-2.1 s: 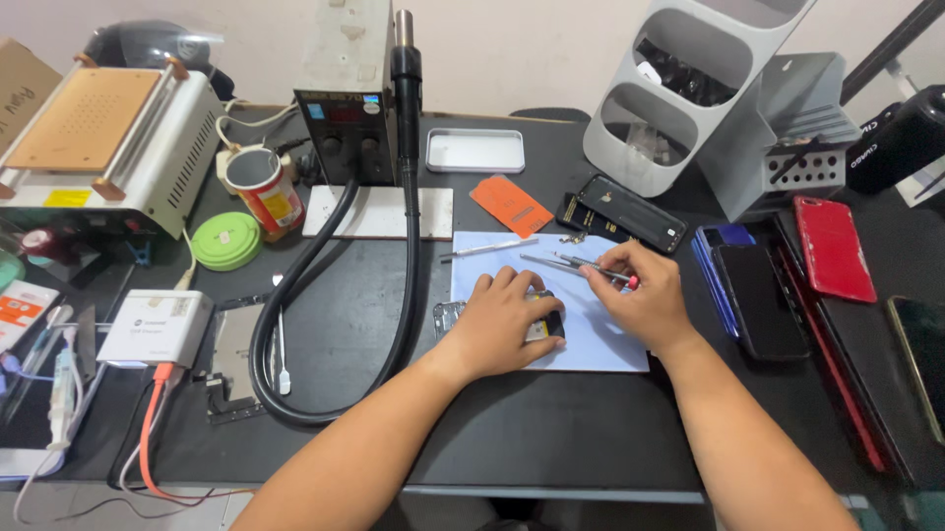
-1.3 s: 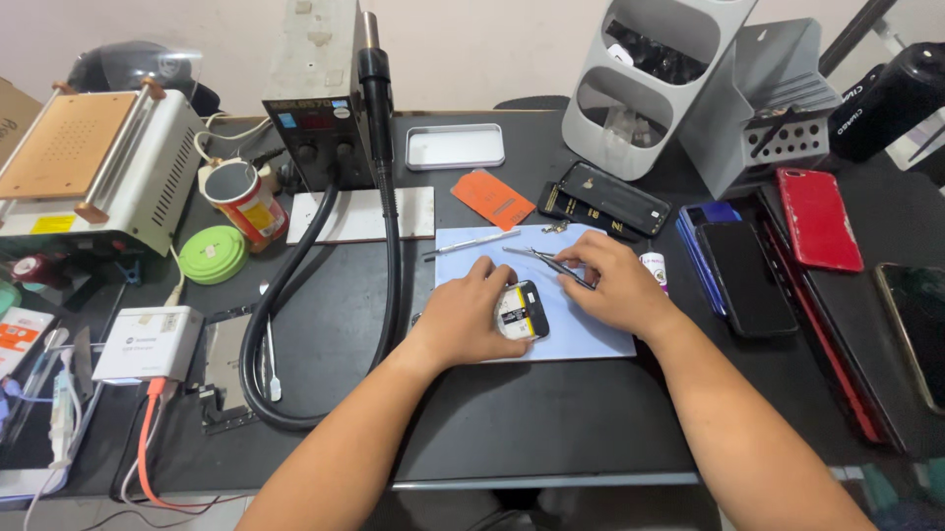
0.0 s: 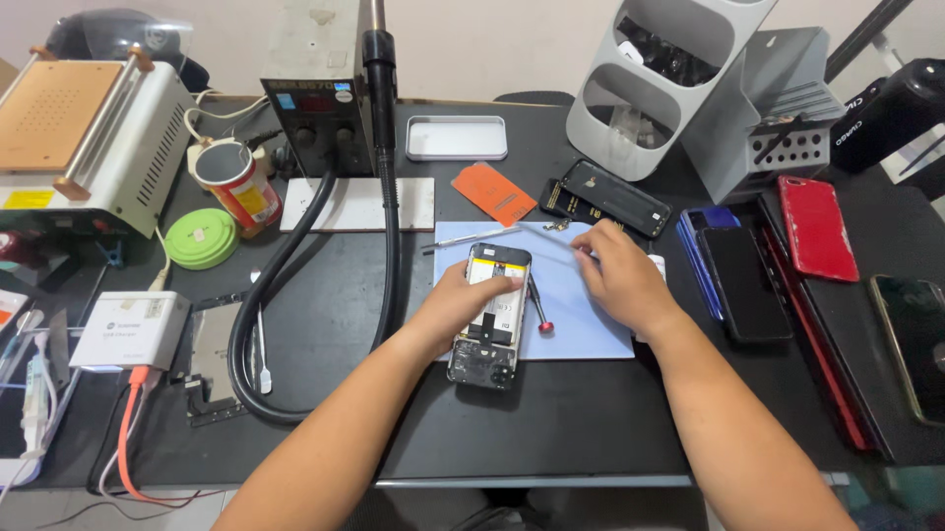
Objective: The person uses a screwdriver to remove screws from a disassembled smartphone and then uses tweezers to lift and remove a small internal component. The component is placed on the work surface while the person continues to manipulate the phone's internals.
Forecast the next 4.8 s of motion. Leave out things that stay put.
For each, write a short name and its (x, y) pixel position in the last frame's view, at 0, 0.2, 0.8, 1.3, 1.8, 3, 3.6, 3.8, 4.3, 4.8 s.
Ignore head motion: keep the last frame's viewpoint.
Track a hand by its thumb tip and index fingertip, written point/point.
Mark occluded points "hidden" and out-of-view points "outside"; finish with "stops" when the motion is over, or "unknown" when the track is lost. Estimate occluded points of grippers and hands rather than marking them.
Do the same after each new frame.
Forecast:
opened smartphone: (490, 317) (488, 319) (488, 322) (493, 336) (491, 338) (491, 337) (480, 310) (476, 305) (468, 292) (466, 290)
metal tweezers: (557, 240) (631, 206) (619, 224) (608, 230) (600, 244) (594, 236) (536, 345) (515, 383) (513, 370) (551, 254)
black speaker module: (502, 255) (500, 256) (505, 262) (526, 284) (528, 288) (523, 303) (538, 399) (536, 396) (554, 355) (549, 265)
left hand: (516, 282)/(516, 276) (514, 285)/(512, 273) (521, 293)/(514, 273) (532, 321)/(527, 292) (531, 326)/(525, 297) (513, 275)/(528, 290) (495, 268)/(493, 259) (484, 255)/(487, 254) (464, 238)/(470, 239) (454, 231)/(463, 236)
right hand: (577, 259)/(579, 250) (616, 221)/(618, 208) (581, 246)/(592, 221) (573, 249)/(574, 230) (559, 263)/(560, 250) (569, 261)/(563, 246) (576, 322)/(581, 308) (543, 419)/(545, 379) (552, 383)/(543, 374) (566, 276)/(563, 259)

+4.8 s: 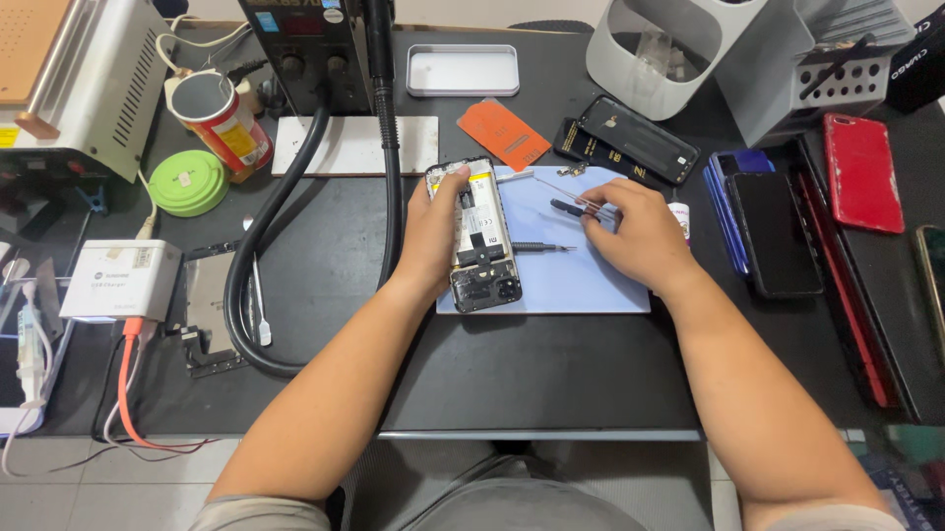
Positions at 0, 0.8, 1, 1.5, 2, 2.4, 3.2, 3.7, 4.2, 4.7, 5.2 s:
opened smartphone: (475, 236) (476, 236) (479, 238) (491, 250) (512, 256) (516, 267) (515, 270) (515, 273) (514, 273) (506, 275) (504, 279)
metal tweezers: (570, 196) (550, 225) (541, 225) (557, 232) stops
small circuit board: (571, 170) (571, 170) (571, 170) (576, 176) (557, 175) (552, 175) (530, 204) (526, 198) (525, 207) (526, 211) (533, 218)
left hand: (462, 171)/(472, 176) (451, 166)/(471, 174) (459, 166)/(479, 176) (473, 177)/(499, 189) (484, 187)/(542, 194) (503, 192)/(544, 202) (505, 198)/(545, 214) (508, 202)/(542, 209) (508, 199)/(549, 222) (516, 202)/(539, 220) (523, 213)/(535, 234)
right hand: (586, 221)/(583, 202) (553, 235)/(553, 222) (555, 227)/(554, 214) (576, 182)/(575, 175) (565, 190)/(574, 174) (566, 190)/(567, 162) (545, 215)/(559, 209) (544, 210)/(551, 202) (546, 222)/(543, 211) (546, 220)/(542, 210) (544, 224)/(548, 216)

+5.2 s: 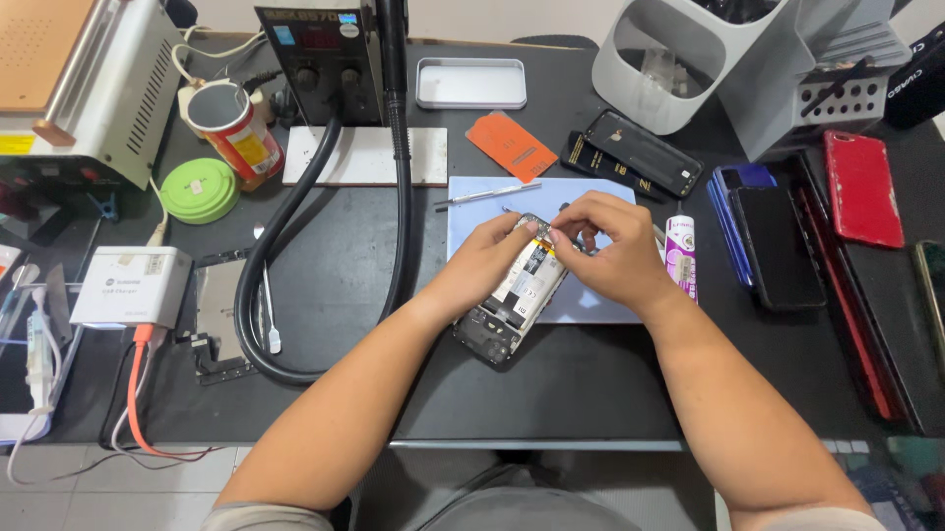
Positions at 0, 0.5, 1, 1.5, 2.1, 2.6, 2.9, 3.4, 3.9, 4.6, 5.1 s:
opened smartphone: (512, 289) (511, 291) (500, 220) (516, 249) (509, 277) stops
red-capped screwdriver: (546, 259) (546, 259) (546, 259) (576, 166) (660, 165) (594, 195) (617, 179) (617, 180) (626, 174) (622, 174) (618, 175)
small circuit board: (542, 230) (542, 232) (529, 177) (558, 222) (563, 264) (563, 262) (560, 260) (559, 263) hidden hidden hidden
left hand: (532, 225)/(543, 246) (542, 235)/(535, 232) (512, 249)/(522, 178) (538, 288)/(549, 218) (538, 315)/(557, 262) (536, 310)/(559, 263) (530, 308)/(555, 252) (531, 309)/(545, 255) (562, 283)/(567, 263) (553, 293)/(565, 275) (554, 286)/(565, 277)
right hand: (553, 236)/(557, 228) (555, 240)/(545, 216) (564, 231)/(568, 217) (592, 199)/(594, 186) (637, 181)/(634, 187) (584, 220)/(597, 205) (607, 201)/(619, 194) (612, 202)/(626, 198) (609, 192)/(624, 189) (606, 190)/(620, 184) (603, 192)/(616, 184)

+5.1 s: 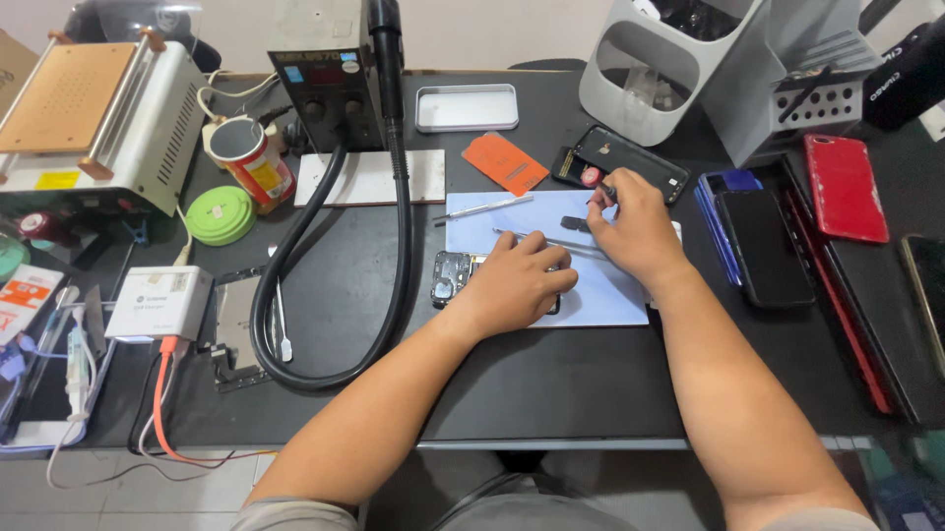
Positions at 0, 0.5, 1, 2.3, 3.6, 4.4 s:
red-capped screwdriver: (602, 187) (595, 191) (591, 204) (609, 208) (582, 249) (588, 246)
small circuit board: hidden hidden (547, 281) (528, 222) (532, 227) (534, 230)
left hand: (550, 294)/(560, 285) (539, 294)/(548, 290) (548, 292)/(552, 279) (526, 228)/(524, 217) (535, 239)/(532, 226) (535, 238)/(531, 227)
right hand: (592, 204)/(604, 196) (588, 209)/(600, 202) (578, 212)/(588, 204) (559, 228)/(592, 227) (544, 231)/(582, 240) (551, 229)/(588, 244)

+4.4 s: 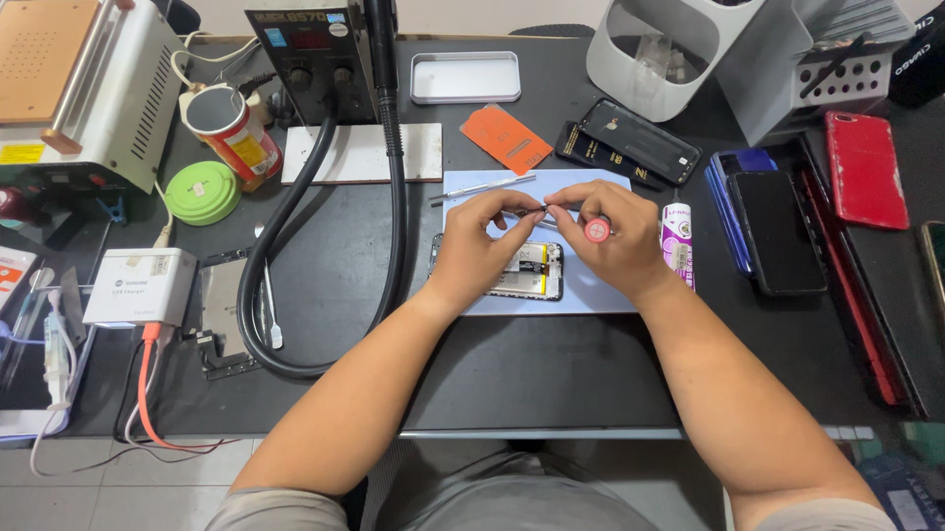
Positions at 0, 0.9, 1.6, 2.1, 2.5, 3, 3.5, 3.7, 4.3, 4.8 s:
red-capped screwdriver: (596, 227) (609, 212) (606, 230) (634, 200) (635, 202) (632, 203) (636, 204) stops
small circuit board: (537, 209) (540, 210) (542, 211) (555, 222) (558, 217) (549, 217) (549, 219) (551, 222) stops
tiny black rubber cap: hidden hidden (548, 209) (560, 208) (560, 211) (559, 216) (559, 221) stops
left hand: (538, 218)/(535, 206) (537, 220)/(534, 208) (543, 222)/(537, 209) (551, 237)/(556, 221) (549, 238)/(561, 213) (548, 230)/(546, 209) (550, 233)/(538, 210) (551, 233)/(536, 213) (554, 235)/(540, 222) (555, 239)/(541, 232)
right hand: (556, 209)/(596, 226) (557, 208)/(597, 221) (560, 210)/(604, 228) (567, 210)/(612, 218) (564, 215)/(612, 218) (562, 220)/(617, 224) (570, 223)/(620, 225) (571, 225)/(625, 225) stops

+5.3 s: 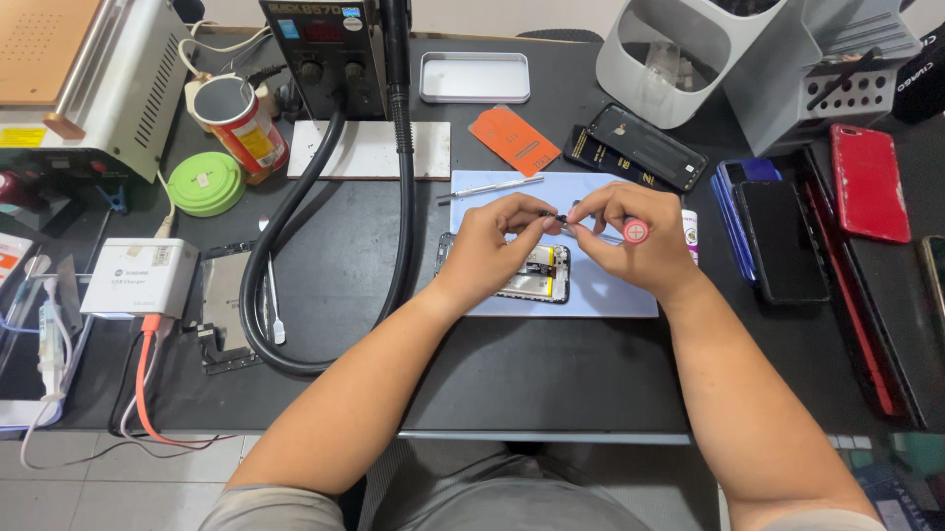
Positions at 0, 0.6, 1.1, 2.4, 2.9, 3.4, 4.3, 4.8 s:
red-capped screwdriver: (633, 230) (633, 230) (625, 236) (631, 244) (641, 231) (664, 200) (647, 177) (645, 180)
small circuit board: (558, 220) (565, 218) (563, 221) (560, 214) (560, 214) (555, 203) (552, 199) (557, 205)
tiny black rubber cap: (564, 218) (571, 216) hidden (569, 215) (569, 213) (576, 200) (567, 203) (564, 209)
right hand: (574, 229)/(626, 232) (568, 227)/(624, 230) (567, 232)/(619, 233) (567, 227)/(624, 236) (575, 220)/(634, 233) (580, 207)/(631, 219) (577, 211)/(617, 212) (575, 216)/(615, 213)

